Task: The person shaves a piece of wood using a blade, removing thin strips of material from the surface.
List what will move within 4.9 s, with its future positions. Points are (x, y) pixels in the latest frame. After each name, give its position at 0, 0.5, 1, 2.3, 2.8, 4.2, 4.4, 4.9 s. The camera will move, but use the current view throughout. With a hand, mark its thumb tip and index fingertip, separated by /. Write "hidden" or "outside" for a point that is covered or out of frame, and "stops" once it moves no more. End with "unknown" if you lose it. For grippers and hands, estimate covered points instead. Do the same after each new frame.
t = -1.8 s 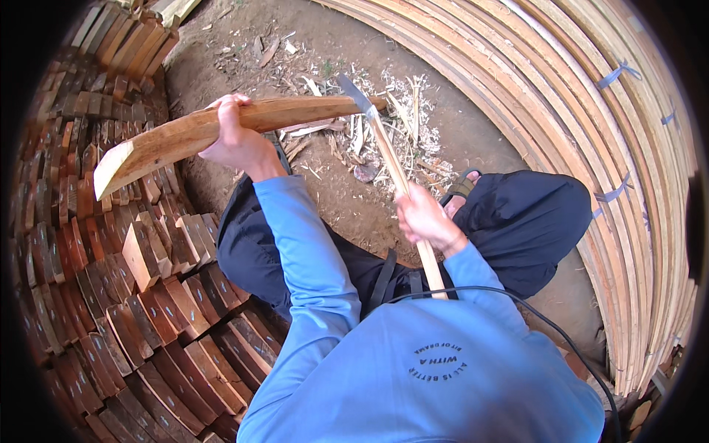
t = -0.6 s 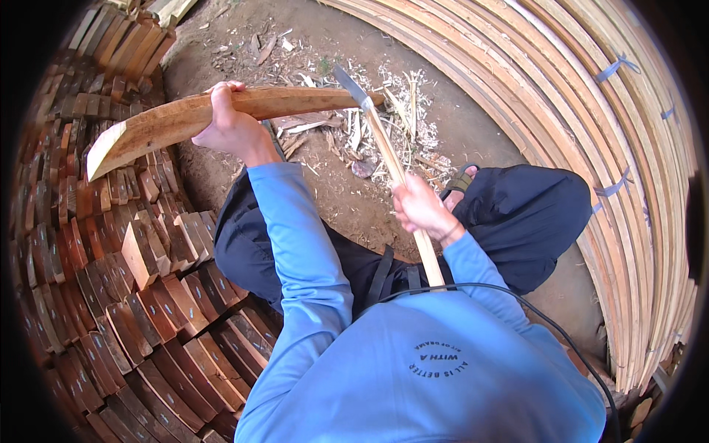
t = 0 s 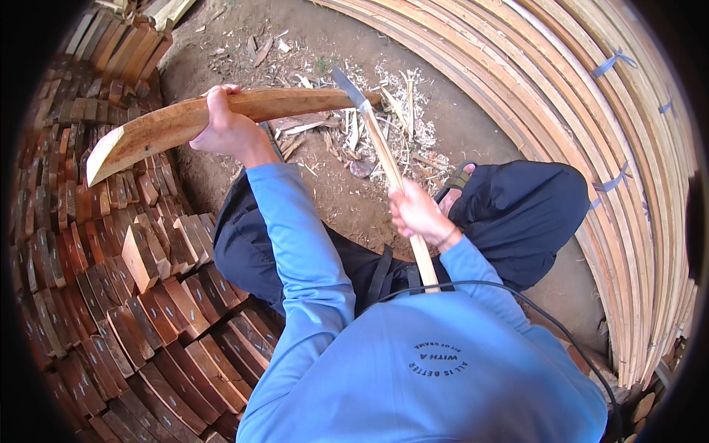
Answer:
curved wooden piece: (235, 106) (235, 119) (232, 129) (231, 115) (233, 108) (231, 122) (238, 126) (232, 136)
left hand: (219, 88)/(218, 90) (219, 105)/(221, 106) (215, 115)/(212, 117) (226, 94)/(226, 96) (239, 78)/(241, 81) (214, 108)/(213, 110) (228, 112)/(221, 116) (202, 132)/(204, 132)
right hand: (391, 193)/(393, 198) (393, 194)/(394, 201) (399, 209)/(398, 213) (396, 187)/(398, 194) (400, 184)/(400, 190) (398, 202)/(399, 211) (395, 187)/(395, 193) (395, 209)/(395, 216)

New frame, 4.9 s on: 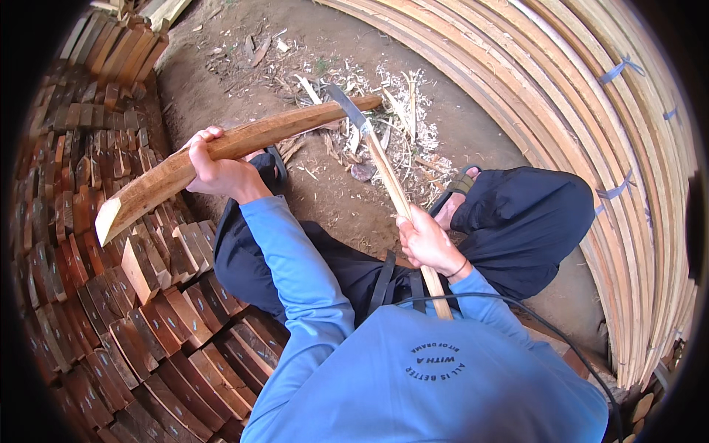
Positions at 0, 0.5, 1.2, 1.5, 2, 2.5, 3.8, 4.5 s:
curved wooden piece: (230, 144) (233, 123) (224, 132) (227, 132) (232, 120) (224, 130) (231, 123) (234, 134)
long wooden-handled knife: (394, 188) (397, 172) (395, 183) (401, 186) (397, 172) (403, 184) (404, 178) (398, 174)
left hand: (200, 139)/(202, 140) (220, 107)/(223, 107) (202, 115)/(204, 114) (206, 115)/(207, 113) (218, 106)/(213, 107) (202, 113)/(203, 113) (220, 102)/(218, 103) (221, 120)/(214, 124)
right hand: (399, 217)/(400, 224) (395, 192)/(397, 199) (400, 210)/(400, 217) (401, 212)/(402, 219) (398, 197)/(400, 203) (404, 209)/(405, 213) (404, 206)/(407, 211) (400, 199)/(400, 204)

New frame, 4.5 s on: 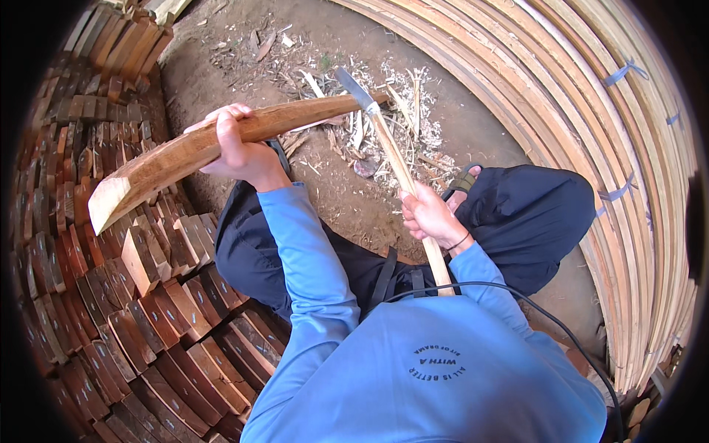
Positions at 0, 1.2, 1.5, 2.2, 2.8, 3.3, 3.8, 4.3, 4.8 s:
curved wooden piece: (237, 128) (231, 91) (236, 104) (236, 132) (237, 108) (241, 112) (231, 113) (234, 114) (233, 121)
long wooden-handled knife: (400, 171) (413, 176) (408, 183) (393, 179) (398, 171) (397, 170) (401, 180) (395, 169) (401, 178)
left hand: (225, 114)/(218, 118) (223, 65)/(223, 71) (206, 86)/(207, 88) (194, 128)/(198, 130) (209, 96)/(212, 98) (214, 95)/(215, 97) (202, 97)/(203, 98) (209, 97)/(210, 98) (210, 108)/(209, 110)

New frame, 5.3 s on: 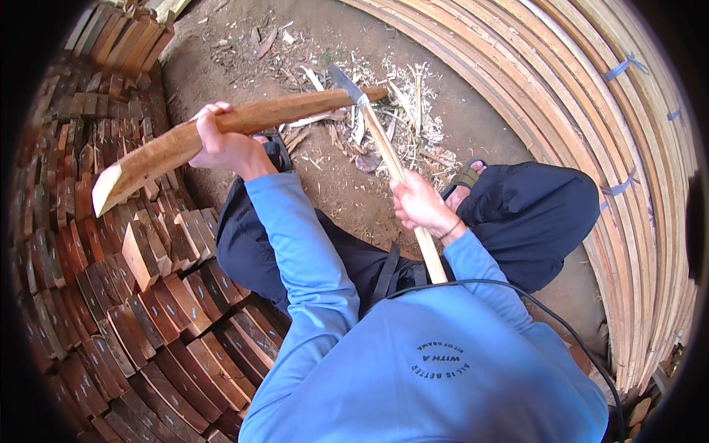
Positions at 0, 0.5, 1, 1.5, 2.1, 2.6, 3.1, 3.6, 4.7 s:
curved wooden piece: (235, 121) (223, 113) (224, 109) (224, 116) (219, 108) (229, 103) (233, 102) (225, 113) (222, 113)
left hand: (204, 115)/(206, 116) (207, 100)/(211, 99) (209, 89)/(208, 91) (211, 97)/(212, 98) (205, 86)/(208, 90) (209, 87)/(210, 90) (209, 87)/(208, 90) (198, 96)/(200, 97) (197, 101)/(199, 102)

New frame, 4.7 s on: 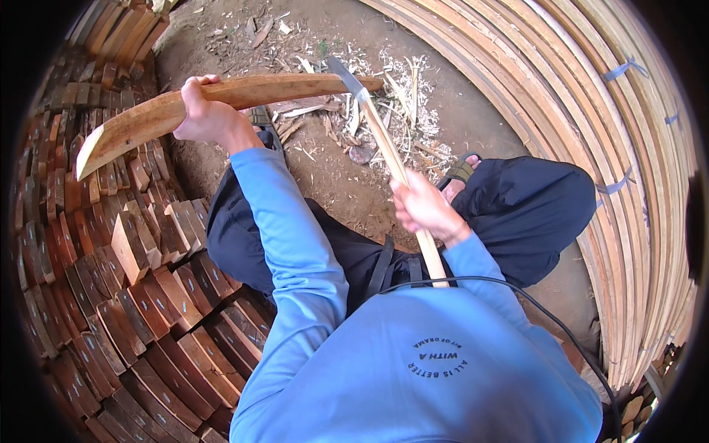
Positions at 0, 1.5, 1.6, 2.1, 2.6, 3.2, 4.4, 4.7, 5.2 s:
curved wooden piece: (222, 94) (235, 112) (233, 114) (238, 74) (246, 30) outside (241, 9) (220, 28) (249, 16)
long wooden-handled knife: (393, 162) (391, 164) (398, 170) (400, 153) (412, 153) (419, 138) (402, 134) (409, 140) (418, 141)
left hand: (196, 80)/(199, 82) (202, 102)/(205, 103) (206, 104)/(208, 104) (219, 53)/(210, 58) outside outside outside (212, 1)/outside outside
right hand: (396, 186)/(397, 191) (390, 184)/(392, 188) (397, 193)/(398, 197) (396, 171)/(397, 174) (408, 164)/(409, 173) (408, 139)/(409, 152) (404, 149)/(402, 160) (415, 155)/(405, 151) (432, 186)/(429, 202)

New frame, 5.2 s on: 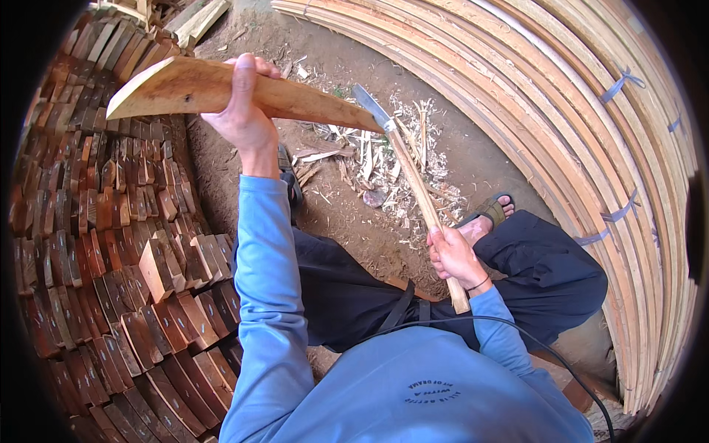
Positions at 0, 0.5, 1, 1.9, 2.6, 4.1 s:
curved wooden piece: (253, 92) (277, 62) (279, 56) (275, 58) (268, 46) (256, 78)
left hand: (248, 59)/(245, 62) (263, 21)/(263, 23) (288, 14)/(276, 16) (281, 24)/(269, 26) (262, 0)/(249, 7) (242, 40)/(235, 45)

